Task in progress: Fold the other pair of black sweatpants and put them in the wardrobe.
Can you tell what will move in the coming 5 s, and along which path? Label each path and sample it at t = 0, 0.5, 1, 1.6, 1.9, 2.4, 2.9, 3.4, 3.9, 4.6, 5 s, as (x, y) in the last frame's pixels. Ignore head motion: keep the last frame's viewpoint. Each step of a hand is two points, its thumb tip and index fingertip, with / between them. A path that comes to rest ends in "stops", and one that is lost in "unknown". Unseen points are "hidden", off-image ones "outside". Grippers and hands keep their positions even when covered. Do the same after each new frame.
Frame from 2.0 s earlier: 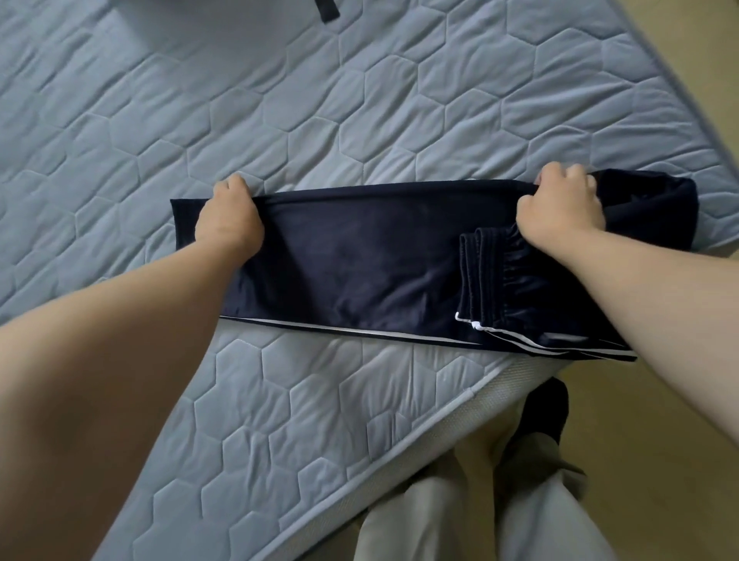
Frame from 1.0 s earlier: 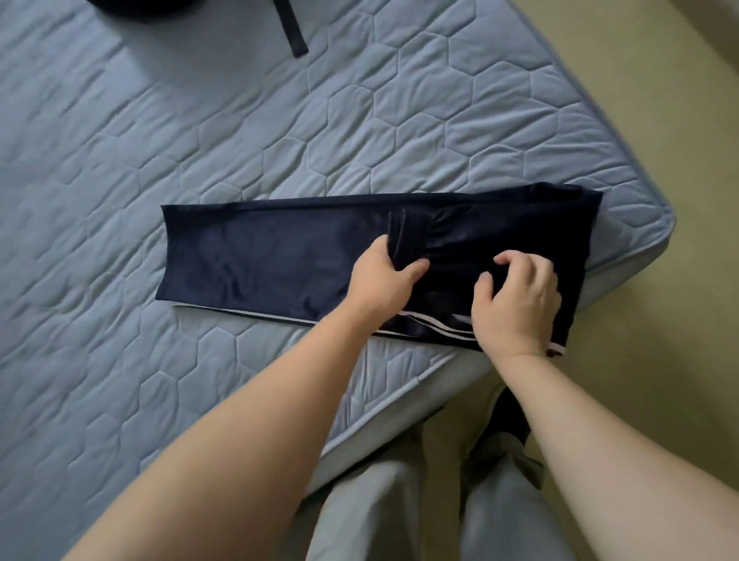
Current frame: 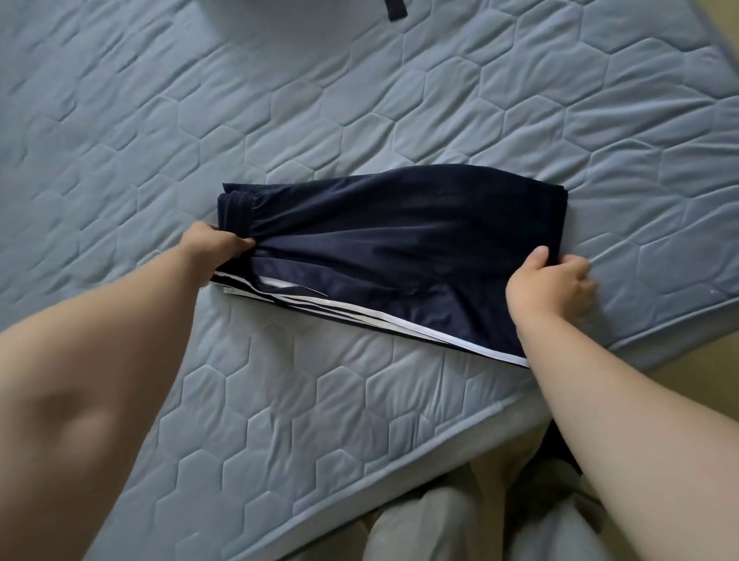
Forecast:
dark navy sweatpants with white stripe: (398, 254) (426, 248) (640, 271) (738, 277) (636, 270) (554, 266) (543, 265) (550, 257) outside hidden hidden
left hand: (255, 244)/(242, 243) (273, 245)/(267, 236) (440, 251)/(422, 249) (652, 360)/(704, 248) (702, 313)/(661, 240) (438, 238)/(480, 254) (454, 256)/(470, 257) (514, 270)/(484, 265) outside unknown
right hand: (547, 250)/(562, 263) (590, 220)/(582, 245) outside outside outside (483, 249)/(511, 201) (461, 247)/(488, 206) (550, 301)/(541, 287) outside unknown

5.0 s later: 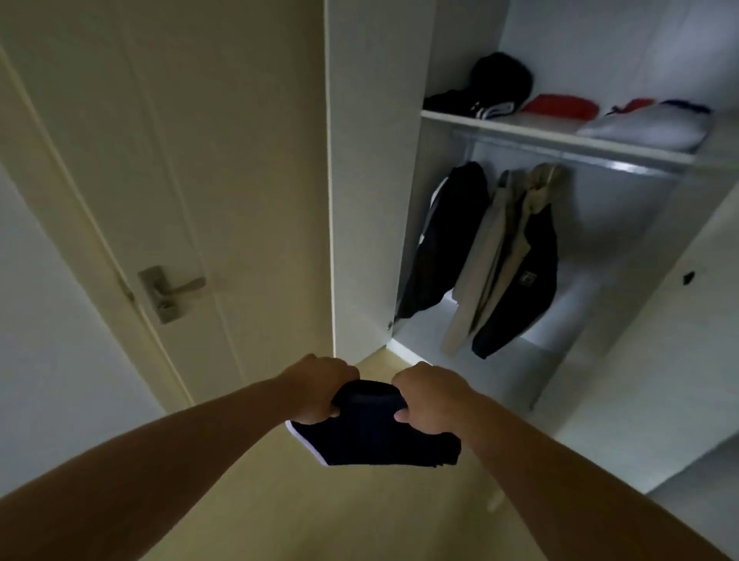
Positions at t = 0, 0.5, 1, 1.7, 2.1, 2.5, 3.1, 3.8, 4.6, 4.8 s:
dark navy sweatpants with white stripe: (372, 428) (437, 244) (480, 129) (504, 42) (463, 97) (465, 96) stops
folded white garment with black trim: (649, 125) (649, 125) (649, 125) (649, 125) (649, 125) (649, 125) (649, 125) (601, 126) (555, 123) (555, 128)
left hand: (338, 409)/(354, 384) (412, 213)/(430, 197) (456, 94)/(475, 83) (486, 4)/outside (440, 101)/(452, 84) (444, 102)/(452, 88) (568, 103)/(579, 97) (606, 99)/(594, 115) (585, 81)/(574, 93) (591, 102)/(579, 116)
right hand: (395, 409)/(403, 399) (456, 218)/(458, 210) (499, 94)/(500, 84) (529, 1)/outside (480, 106)/(476, 84) (476, 108)/(476, 94) (625, 87)/(629, 85) (619, 105)/(630, 123) (613, 92)/(619, 96) (619, 111)/(643, 97)

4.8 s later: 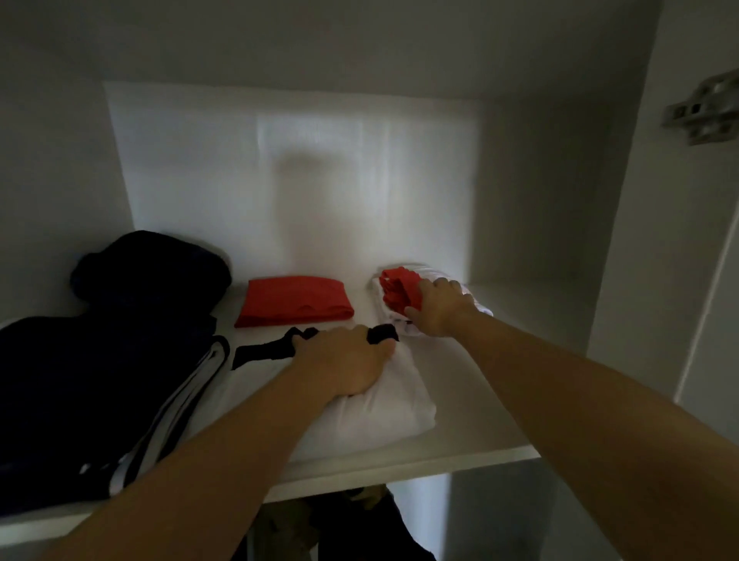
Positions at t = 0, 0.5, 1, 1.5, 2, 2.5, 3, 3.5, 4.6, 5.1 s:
folded white garment with black trim: (352, 403) (347, 403) (360, 408) (373, 400) (373, 400) (373, 400) (373, 400) (399, 415) (408, 396) (408, 396)
folded red and white garment: (413, 291) (423, 295) (451, 333) (458, 334) (447, 290) (321, 315) (319, 369) (404, 352) (460, 351) (460, 351)
left hand: (391, 332)/(366, 344) (385, 332)/(358, 331) (398, 317)/(374, 329) (416, 296)/(388, 312) (413, 251)/(417, 269) (249, 264)/(259, 278) (261, 335)/(268, 329) (369, 320)/(337, 300) (277, 299)/(262, 301) (264, 299)/(243, 308)
right hand: (406, 310)/(418, 281) (396, 314)/(407, 291) (474, 306)/(482, 316) (487, 319)/(490, 328) (493, 267)/(494, 269) (384, 269)/(406, 267) (385, 305)/(396, 282) (445, 321)/(443, 323) unknown

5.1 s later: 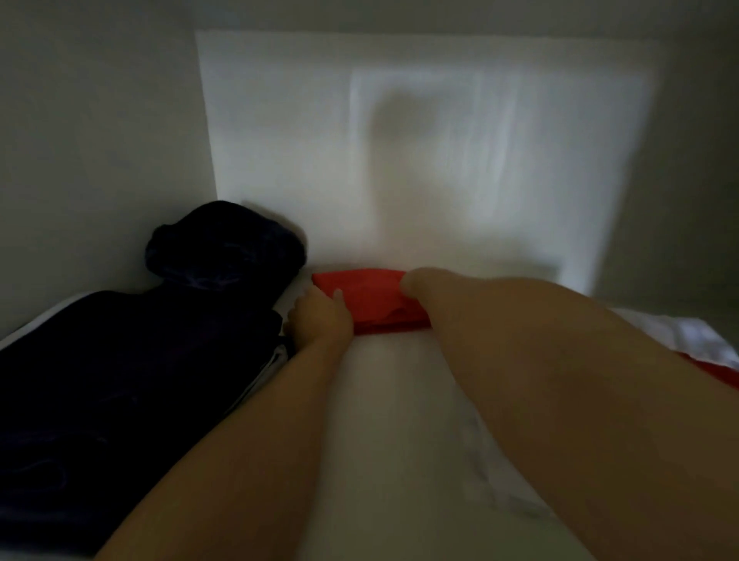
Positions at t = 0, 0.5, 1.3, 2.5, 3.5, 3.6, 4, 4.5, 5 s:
folded red garment: (372, 300) (370, 292) (478, 240) (627, 330) (623, 351) (642, 364) (651, 366) (651, 366) hidden
left hand: (338, 292)/(315, 298) (334, 314)/(317, 305) (418, 265)/(446, 274) (543, 243)/(513, 247) (614, 302)/(575, 276) (613, 317)/(581, 306) outside outside outside

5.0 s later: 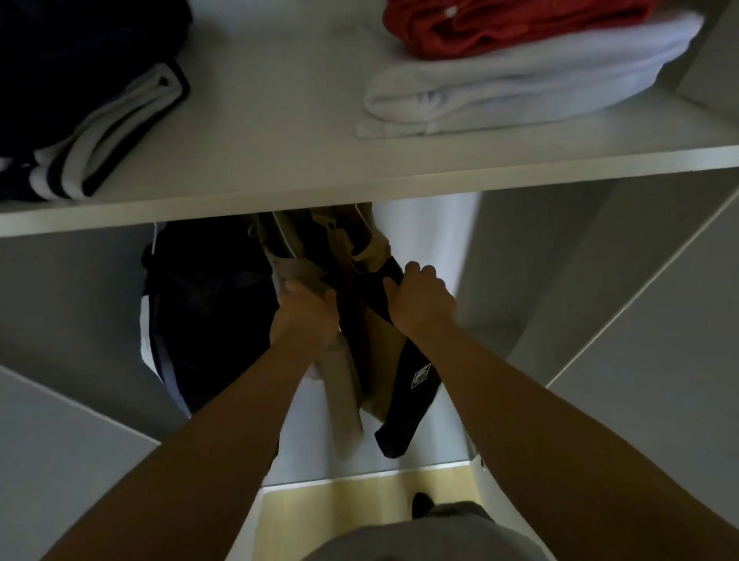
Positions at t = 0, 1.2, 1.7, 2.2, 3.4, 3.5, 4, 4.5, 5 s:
beige jacket on a hanger: (318, 330) (332, 323) (328, 328) (374, 329) (347, 332) (344, 331) (340, 331) (333, 355) (333, 355)
brown and black jacket on a hanger: (390, 335) (460, 338) (485, 333) (471, 327) (465, 325) (468, 323) (466, 322) (468, 307) (468, 307)
left hand: (328, 292)/(296, 289) (329, 303)/(323, 280) (316, 304)/(305, 285) (384, 267)/(370, 269) (339, 312)/(330, 301) (340, 311)/(328, 297) (335, 311)/(322, 308) (293, 465)/(281, 408) unknown
right hand: (389, 277)/(407, 275) (486, 276)/(486, 291) (506, 282)/(515, 269) (508, 284)/(507, 281) (496, 286)/(501, 278) (497, 287)/(503, 276) (496, 290)/(500, 303) (363, 416)/(374, 376) unknown

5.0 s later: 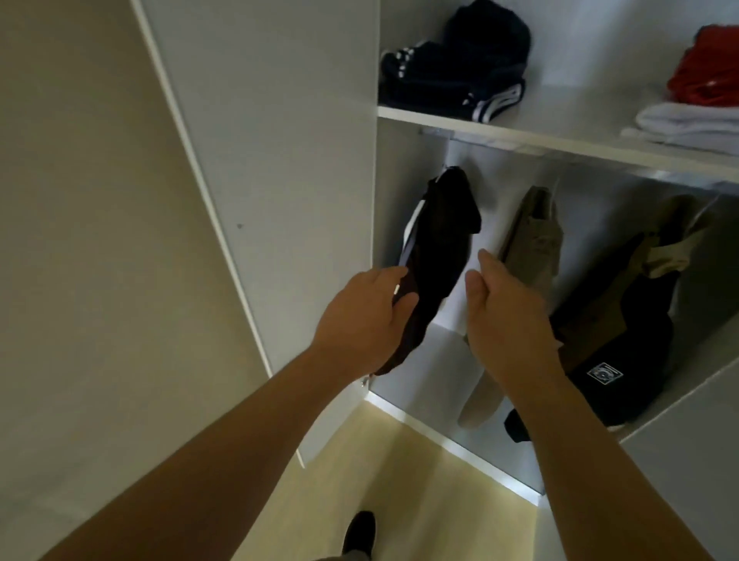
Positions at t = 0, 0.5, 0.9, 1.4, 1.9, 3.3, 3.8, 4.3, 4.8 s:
white wardrobe door with black knob: (294, 197) (294, 197) (299, 173) (382, 168) (446, 136) (528, 89) (528, 89) (447, 90) (443, 98)
white wardrobe door with black knob: (687, 474) (687, 474) (687, 474) (687, 474) (687, 474) outside outside outside outside
left hand: (410, 292)/(401, 270) (257, 202)/(218, 164) (215, 140)/(204, 143) (411, 174)/(386, 73) (568, 170)/(576, 86) outside (632, 142)/(643, 88) (528, 151)/(556, 69) (515, 162)/(550, 74)
right hand: (468, 273)/(476, 252) (361, 230)/(379, 204) (346, 183)/(365, 158) (462, 179)/(472, 182) (625, 188)/(670, 160) outside (649, 171)/outside (609, 160)/(635, 82) (608, 151)/(626, 87)

